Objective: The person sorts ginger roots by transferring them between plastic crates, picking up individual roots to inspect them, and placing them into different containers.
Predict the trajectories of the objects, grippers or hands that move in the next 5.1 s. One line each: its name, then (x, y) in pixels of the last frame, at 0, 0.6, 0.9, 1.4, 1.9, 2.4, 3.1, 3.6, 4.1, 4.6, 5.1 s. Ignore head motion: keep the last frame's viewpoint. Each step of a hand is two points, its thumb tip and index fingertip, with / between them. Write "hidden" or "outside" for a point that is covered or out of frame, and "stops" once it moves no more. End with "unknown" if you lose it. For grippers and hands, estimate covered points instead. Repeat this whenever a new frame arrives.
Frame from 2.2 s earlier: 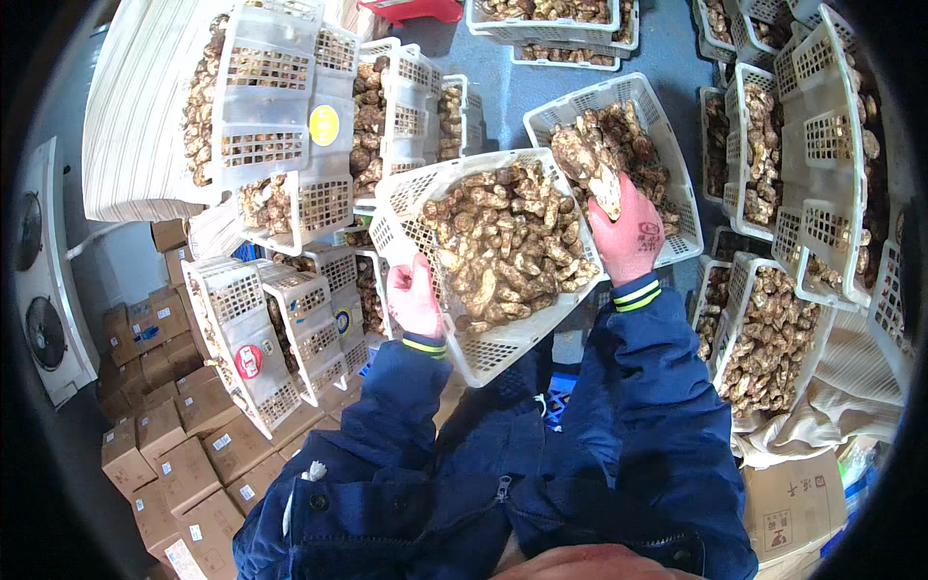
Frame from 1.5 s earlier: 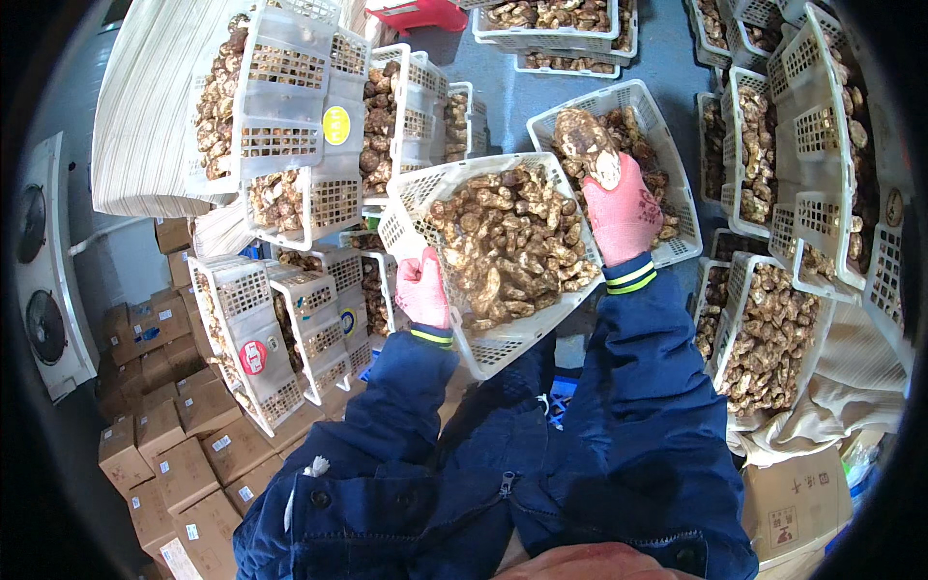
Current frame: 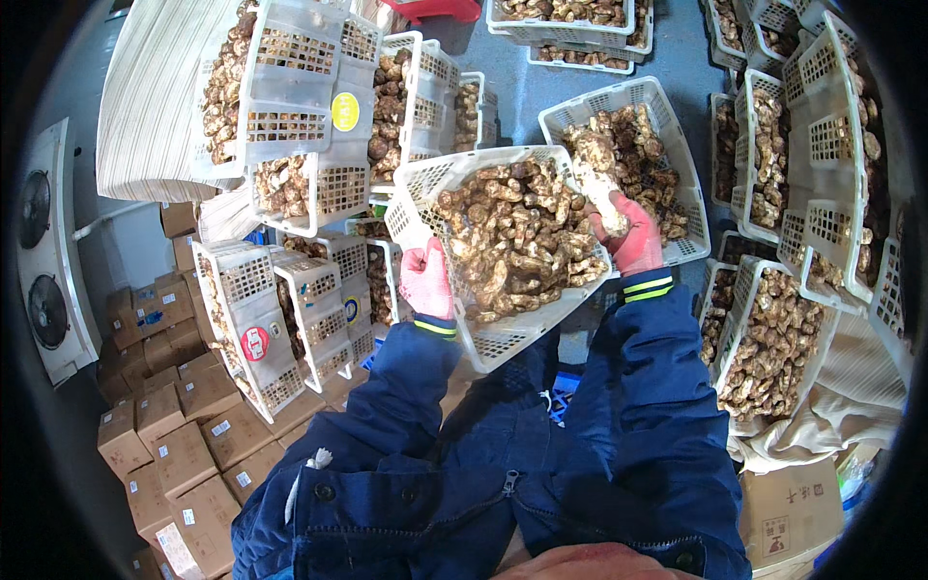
large thick ginger root: (596, 188) (620, 201) (599, 206) (594, 199) (611, 209) (631, 235) (665, 188) stops
small brown ginger root: hidden hidden hidden hidden hidden hidden (548, 244) (550, 253) (562, 258) (598, 225) (593, 234)
right hand: (621, 195)/(605, 191) (620, 231)/(640, 209) (605, 234)/(626, 202) (610, 239)/(624, 201) (619, 230)/(639, 208) (652, 244)/(644, 245) (541, 256)/(556, 232) (547, 262)/(553, 239) (570, 259)/(557, 238) (592, 240)/(586, 217) (590, 251)/(585, 232)

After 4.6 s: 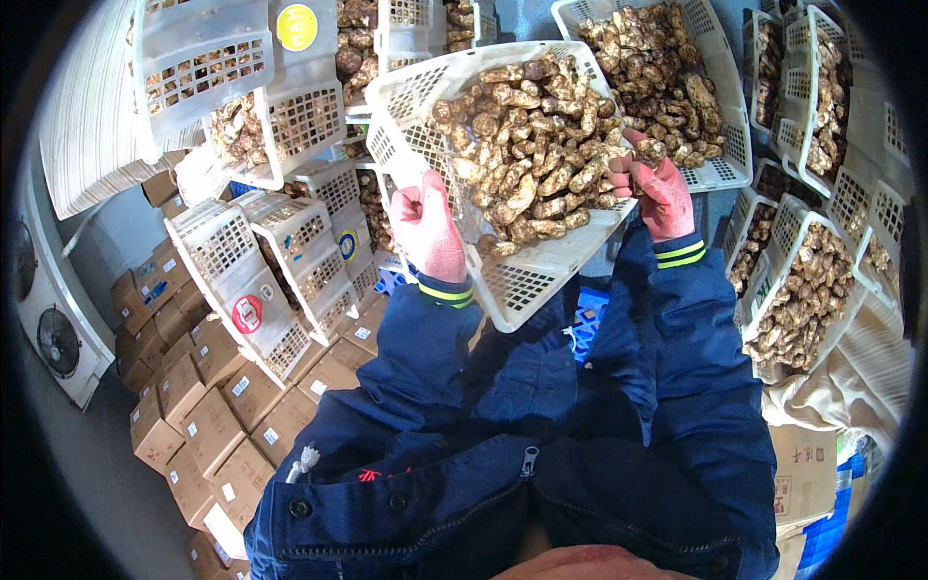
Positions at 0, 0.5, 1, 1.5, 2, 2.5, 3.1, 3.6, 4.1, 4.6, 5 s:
white perforated plastic crate: (497, 174) (501, 174) (505, 175) (507, 171) (533, 173) (518, 169) (520, 158) (511, 151) (510, 152) (521, 160) (516, 167)
small brown ginger root: (645, 149) (634, 156) (671, 149) hidden hidden hidden hidden hidden hidden hidden hidden
small knobby ginger root: hidden hidden hidden hidden hidden hidden hidden hidden (679, 152) (703, 168) (691, 152)
pile of ginger roots: (529, 148) (530, 149) (538, 148) (543, 146) (588, 153) (588, 147) (592, 134) (585, 126) (586, 124) (587, 133) (580, 137)
left hand: (430, 178)/(433, 192) (428, 181)/(428, 197) (427, 178)/(428, 199) (434, 175)/(438, 199) (534, 179)/(524, 192) (462, 180)/(455, 195) (423, 204)/(422, 219) (428, 214)/(418, 224) (427, 212)/(424, 222) (438, 196)/(436, 203) (439, 188)/(439, 204)
right hand: (641, 169)/(628, 135) (632, 178)/(623, 152) (673, 174)/(671, 144) (663, 202)/(657, 186) (616, 218)/(605, 217) (608, 216)/(595, 215) (653, 169)/(650, 151) (671, 154)/(694, 154) (673, 154)/(688, 147) (730, 180)/(718, 143) (694, 168)/(694, 124)

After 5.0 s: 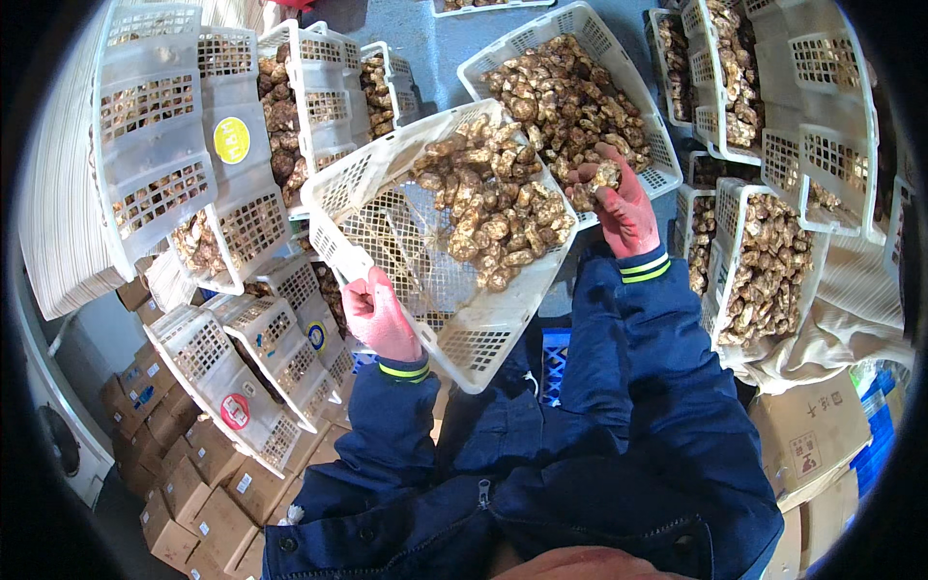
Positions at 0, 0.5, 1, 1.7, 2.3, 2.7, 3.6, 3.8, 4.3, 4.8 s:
white perforated plastic crate: (438, 239) (441, 245) (413, 250) (388, 257) (361, 196) (379, 213) (424, 239) (473, 191) (475, 215) (452, 218)
small knobby ginger root: (599, 177) (601, 192) (592, 173) (307, 311) hidden hidden hidden hidden hidden hidden
pile of ginger roots: (490, 196) (495, 197) (502, 189) hidden hidden hidden (474, 184) (503, 152) (532, 145) (535, 154)
left hand: (374, 273)/(377, 287) (381, 270)/(383, 284) (405, 252)/(405, 267) (425, 270)/(422, 261) (402, 285)/(406, 274) (409, 280)/(415, 271) (361, 313)/(361, 324) (446, 209)/(434, 235) (487, 216)/(471, 247) (457, 274)/(455, 293)
right hand: (603, 191)/(598, 148) (614, 186)/(600, 155) (600, 167)/(591, 143) (288, 308)/(293, 296) (276, 247)/(283, 233) (267, 334)/(278, 327) (533, 285)/(528, 274) (540, 251)/(532, 242) (548, 257)/(542, 254) (560, 261)/(548, 257)

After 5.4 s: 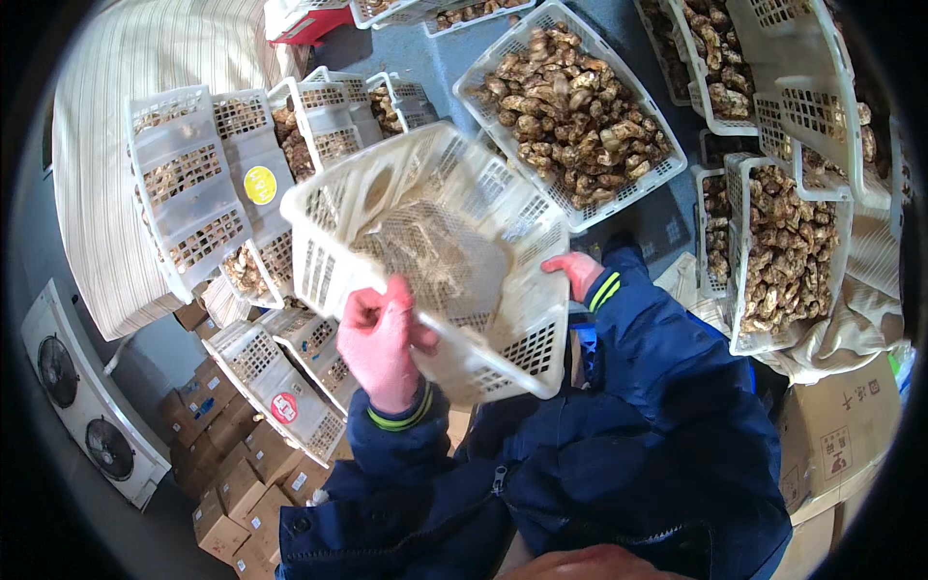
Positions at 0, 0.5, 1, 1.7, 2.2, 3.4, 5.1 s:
white perforated plastic crate: (435, 261) (425, 288) (462, 334) (466, 313) (480, 311) (489, 289) (434, 312)
left hand: (398, 287)/(395, 304) (364, 380)/(370, 392) (426, 376)/(431, 386) (440, 372)/(443, 374) (453, 368)/(455, 373) (460, 353)/(461, 359) (454, 313)/(442, 292)
right hand: (544, 265)/(532, 260) (540, 248)/(543, 242) (544, 113)/(527, 92) (587, 200)/(568, 187) (597, 100)/(584, 78) (557, 149)/(533, 148) (435, 283)/(434, 241)

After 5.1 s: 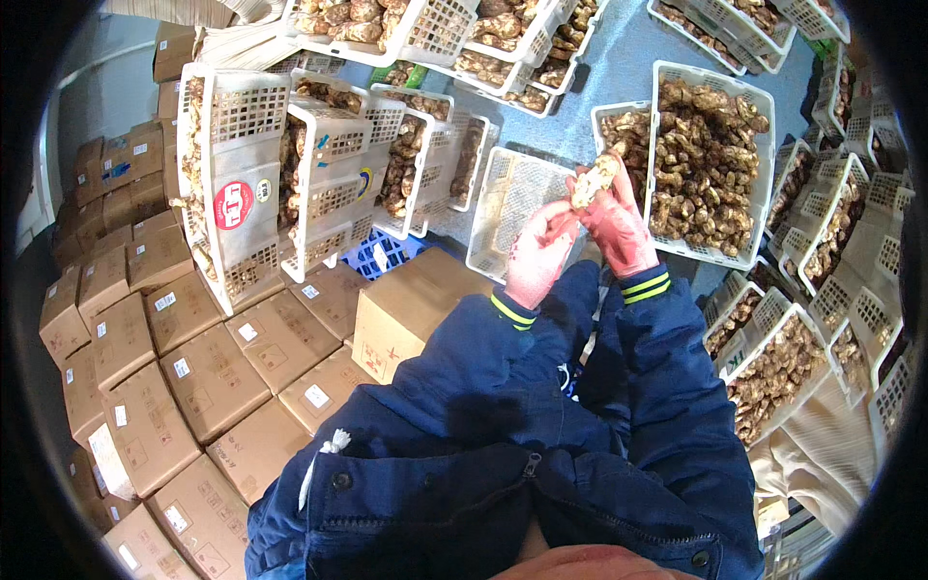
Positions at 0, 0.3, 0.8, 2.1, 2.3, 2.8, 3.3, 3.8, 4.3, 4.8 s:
pale ginger root: (593, 181) (592, 189) (555, 203) (549, 203) (551, 204) (549, 202) (540, 219) (500, 196) (521, 206) (520, 210)
left hand: (572, 235)/(568, 206) (571, 255)/(575, 238) (540, 194)/(542, 175) (523, 180)/(527, 172) (519, 187)/(524, 177) (528, 186)/(533, 175) (526, 190)/(532, 176) (473, 176)/(475, 162) (498, 189)/(503, 168) (497, 199)/(502, 180)
right hand: (602, 195)/(607, 157) (588, 205)/(595, 159) (555, 235)/(568, 175) (550, 223)/(557, 185) (551, 222)/(551, 196) (549, 228)/(538, 199) (548, 233)/(531, 212) (547, 197)/(520, 194) (520, 228)/(519, 186) (528, 227)/(521, 191)

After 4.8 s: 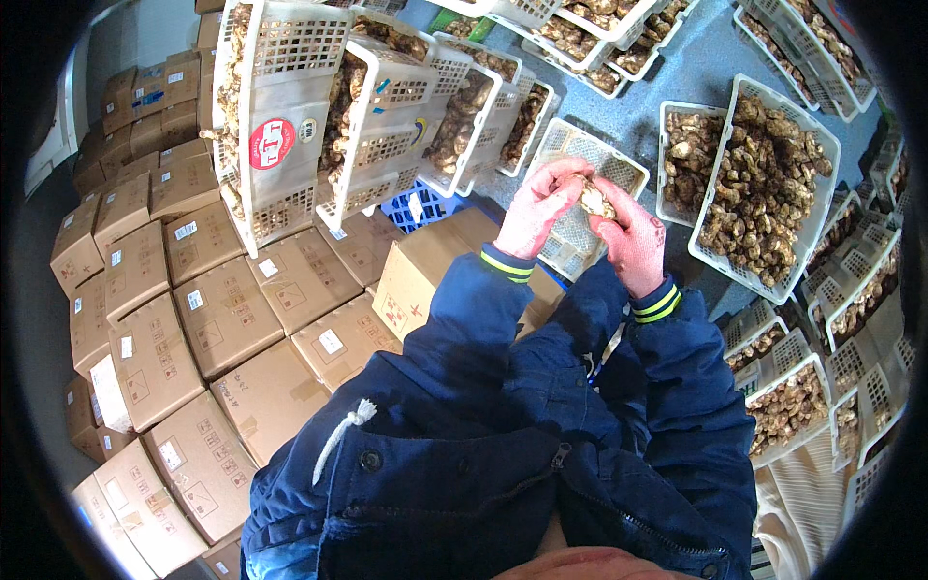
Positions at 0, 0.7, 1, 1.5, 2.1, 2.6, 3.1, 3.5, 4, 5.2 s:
pale ginger root: (594, 200) (586, 206) (594, 204) (723, 225) hidden hidden hidden hidden hidden hidden
left hand: (573, 184)/(581, 164) (561, 200)/(572, 168) (571, 202)/(584, 172) (590, 219)/(598, 213) (686, 252)/(698, 226) (722, 228)/(735, 206) (752, 158)/(761, 131) (752, 148)/(760, 128) (771, 146)/(763, 132) (741, 220)/(756, 208)
right hand: (599, 220)/(599, 181) (595, 229)/(594, 195) (606, 231)/(604, 191) (718, 238)/(731, 225) (770, 224)/(779, 207) (787, 229)/(801, 219) (726, 254)/(736, 234) (761, 237)/(777, 226) (756, 243)/(772, 233) (761, 222)/(769, 214)

